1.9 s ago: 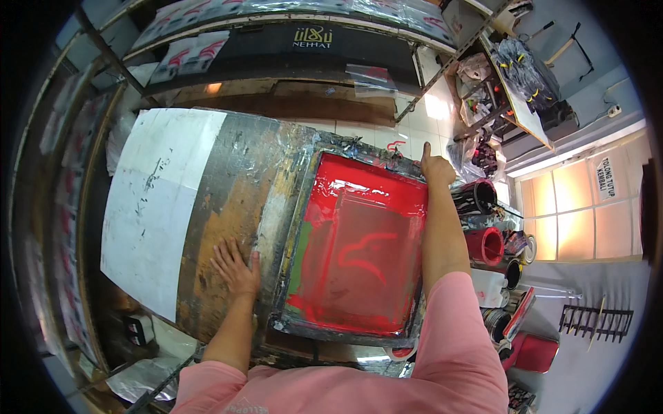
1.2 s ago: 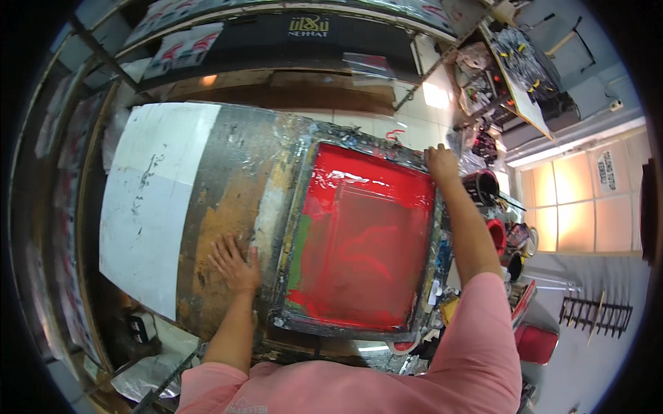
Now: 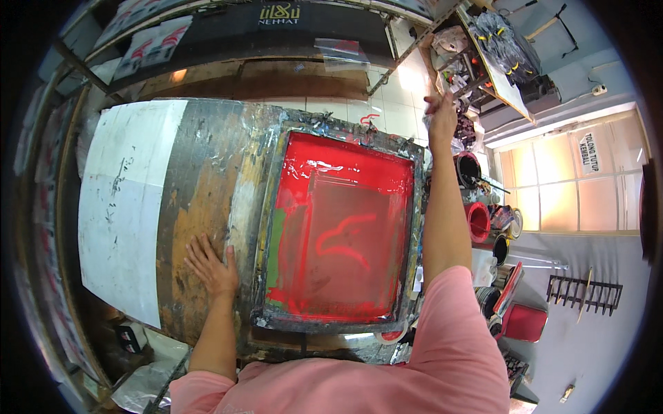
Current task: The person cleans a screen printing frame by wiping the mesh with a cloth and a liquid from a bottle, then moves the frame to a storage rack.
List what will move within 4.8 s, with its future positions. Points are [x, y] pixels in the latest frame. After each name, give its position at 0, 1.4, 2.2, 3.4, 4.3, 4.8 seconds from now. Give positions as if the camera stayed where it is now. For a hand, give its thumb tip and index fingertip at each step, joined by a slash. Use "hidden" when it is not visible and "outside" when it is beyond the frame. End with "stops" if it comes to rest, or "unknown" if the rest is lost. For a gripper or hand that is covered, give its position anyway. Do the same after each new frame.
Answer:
screen printing frame with red ink: [339, 230] [339, 230] [339, 230] [339, 230] [342, 215] [331, 249]
right hand: [448, 95]/[424, 107] [377, 104]/[384, 108] [325, 112]/[336, 122] [376, 110]/[368, 123] [418, 274]/[416, 260] [398, 307]/[402, 291]

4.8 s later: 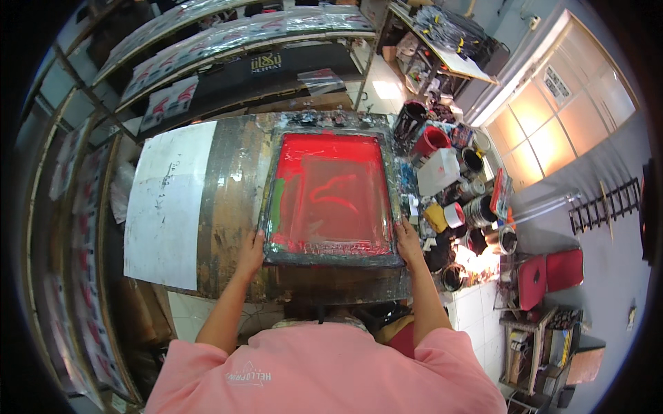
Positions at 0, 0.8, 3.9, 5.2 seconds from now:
screen printing frame with red ink: [330, 195] [342, 150] [424, 83] [440, 67]
small ink scraper: hidden hidden [462, 206] [467, 85]
left hand: [260, 232]/[262, 236] [233, 173]/[232, 144] outside outside
right hand: [396, 223]/[398, 214] [421, 221]/[418, 206] [455, 207]/[458, 202] [466, 92]/[463, 83]

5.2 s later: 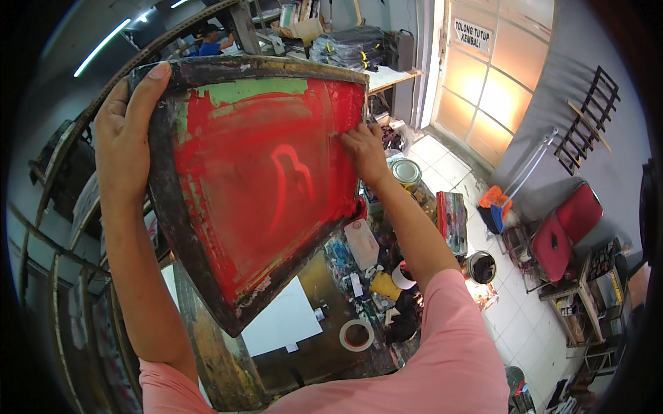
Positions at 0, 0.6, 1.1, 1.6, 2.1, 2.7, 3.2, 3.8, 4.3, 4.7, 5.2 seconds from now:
small ink scraper: [343, 137] [349, 165] [336, 96] [345, 191] [350, 94] [348, 189] [354, 88] [351, 183] [349, 135] [353, 168] [355, 96]
right hand: [346, 145]/[336, 138] [352, 170]/[350, 168] [344, 109]/[338, 103] [347, 200]/[342, 197] [355, 99]/[355, 99] [352, 194]/[347, 193] [357, 94]/[357, 99] [355, 185]/[352, 183] [354, 139]/[351, 140] [359, 170]/[358, 172] [364, 104]/[357, 100]

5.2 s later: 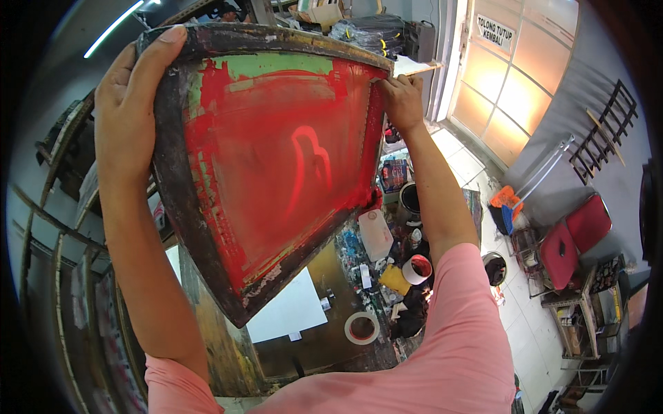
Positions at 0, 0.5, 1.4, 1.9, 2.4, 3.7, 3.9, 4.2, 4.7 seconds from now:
screen printing frame with red ink: [278, 155] [279, 160] [277, 185] [279, 184] [279, 178] [278, 171] [277, 174] [275, 173] [272, 180]
small ink scraper: [378, 83] [366, 155] [364, 186] [354, 189] [354, 192] [358, 188] [363, 189] [359, 187] [370, 187]
left hand: [176, 31]/[180, 38] [165, 42]/[176, 34] [190, 20]/[208, 13] [180, 29]/[196, 8] [173, 37]/[190, 21] [139, 63]/[156, 37] [141, 61]/[159, 37] [143, 55]/[162, 36] [164, 47]/[181, 32]
right hand: [386, 91]/[380, 87] [375, 165]/[367, 154] [372, 192]/[364, 192] [365, 197]/[354, 193] [364, 199]/[354, 195] [370, 193]/[361, 193] [378, 195]/[370, 195] [366, 189]/[359, 187] [377, 192]/[368, 191]

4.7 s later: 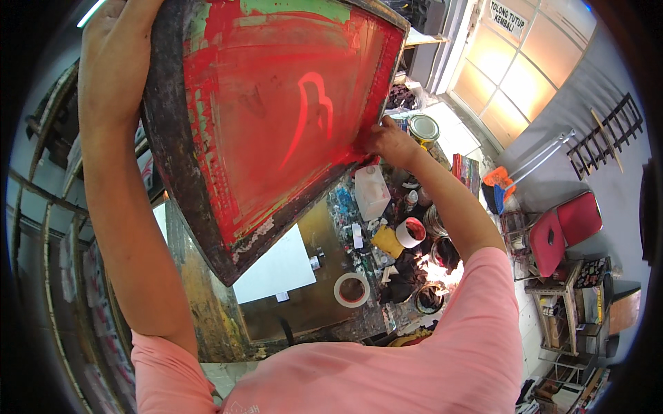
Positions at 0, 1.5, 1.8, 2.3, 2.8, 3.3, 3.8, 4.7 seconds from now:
screen printing frame with red ink: [280, 105] [254, 126] [242, 147] [238, 161] stops
small ink scraper: [369, 144] [370, 146] [370, 148] [366, 147] [366, 154] [368, 150] [372, 154] [379, 156]
left hand: outside [106, 56]/[115, 44] [87, 132]/[95, 122] [95, 185]/[106, 176] [99, 187]/[111, 181] [101, 192]/[112, 185] [102, 194]/[114, 185] [103, 193]/[117, 179]
right hand: [377, 150]/[367, 148] [377, 147]/[372, 147] [376, 150]/[375, 147] [372, 152]/[371, 149] [378, 157]/[373, 157] [374, 157]/[374, 154] [383, 165]/[380, 162] [388, 165]/[387, 163]

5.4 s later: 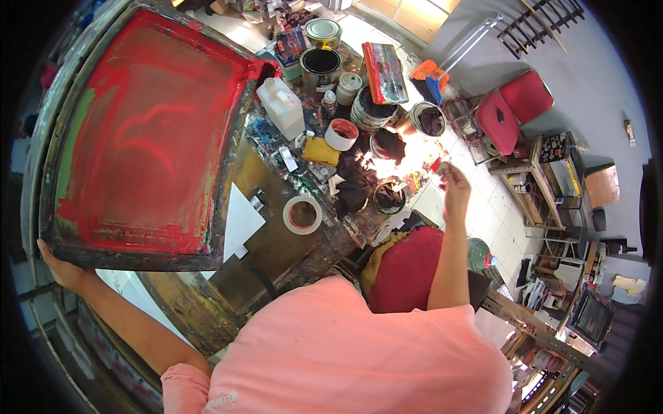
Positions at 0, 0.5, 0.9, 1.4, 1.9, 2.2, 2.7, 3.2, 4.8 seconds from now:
screen printing frame with red ink: [147, 140] [145, 140] [143, 144] [141, 152] [142, 152] [145, 152] [187, 239] [205, 241] [204, 235]
small ink scraper: [440, 169] [425, 170] hidden hidden hidden hidden hidden hidden hidden
dark cloth rag: [353, 184] [353, 184] [353, 184] [353, 184] [353, 184] [353, 184] [353, 184] [353, 184] [279, 182]
left hand: [42, 241]/[51, 224] [38, 244]/[48, 231] [37, 247]/[46, 232] [41, 246]/[50, 226] [46, 249]/[54, 234] [55, 253]/[61, 230] [109, 296]/[119, 280] [125, 270]/[134, 259] [124, 269]/[130, 268]
right hand: [445, 166]/[445, 160] [422, 167]/[422, 166] [407, 165]/[407, 164] [411, 166]/[411, 172] [245, 148]/[234, 159] [238, 132]/[221, 135] [240, 245]/[241, 246] [252, 247]/[259, 252] [274, 190]/[279, 188]

